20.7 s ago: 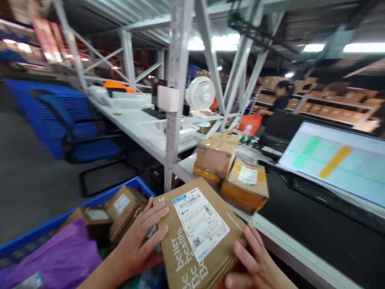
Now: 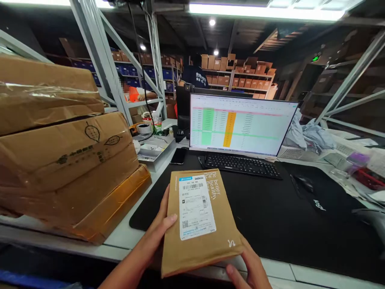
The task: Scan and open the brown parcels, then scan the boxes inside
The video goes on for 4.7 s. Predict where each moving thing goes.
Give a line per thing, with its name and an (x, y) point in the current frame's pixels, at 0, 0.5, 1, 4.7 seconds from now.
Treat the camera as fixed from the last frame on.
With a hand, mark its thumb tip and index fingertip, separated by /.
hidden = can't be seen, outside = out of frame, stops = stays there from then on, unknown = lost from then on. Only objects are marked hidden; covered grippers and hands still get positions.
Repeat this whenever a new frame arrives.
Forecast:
small brown parcel with white label and yellow tape: (199, 219) (206, 206) (213, 194) (216, 202)
gray handheld barcode scanner: (373, 221) outside (331, 195) outside
right hand: (226, 267)/(225, 230) (375, 210)/(381, 216) (328, 206)/(319, 207) unknown

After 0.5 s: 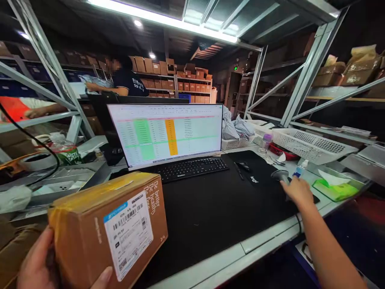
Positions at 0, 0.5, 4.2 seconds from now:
small brown parcel with white label and yellow tape: (144, 246) (151, 225) (148, 239)
gray handheld barcode scanner: (282, 177) (252, 176) (287, 195)
right hand: (276, 174)/(280, 177) (250, 186)/(248, 189) unknown

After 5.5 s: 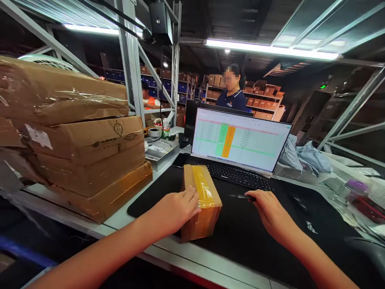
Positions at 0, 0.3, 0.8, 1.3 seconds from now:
small brown parcel with white label and yellow tape: (202, 201) (183, 203) (172, 205) (174, 201)
black utility knife: (243, 197) (209, 199) (179, 191) (191, 173)
left hand: (196, 208)/(197, 196) (168, 204)/(180, 193) (160, 212)/(168, 199) (160, 212)/(166, 198)
right hand: (256, 201)/(246, 196) (214, 189)/(220, 186) (174, 173)/(186, 177) (189, 160)/(198, 163)

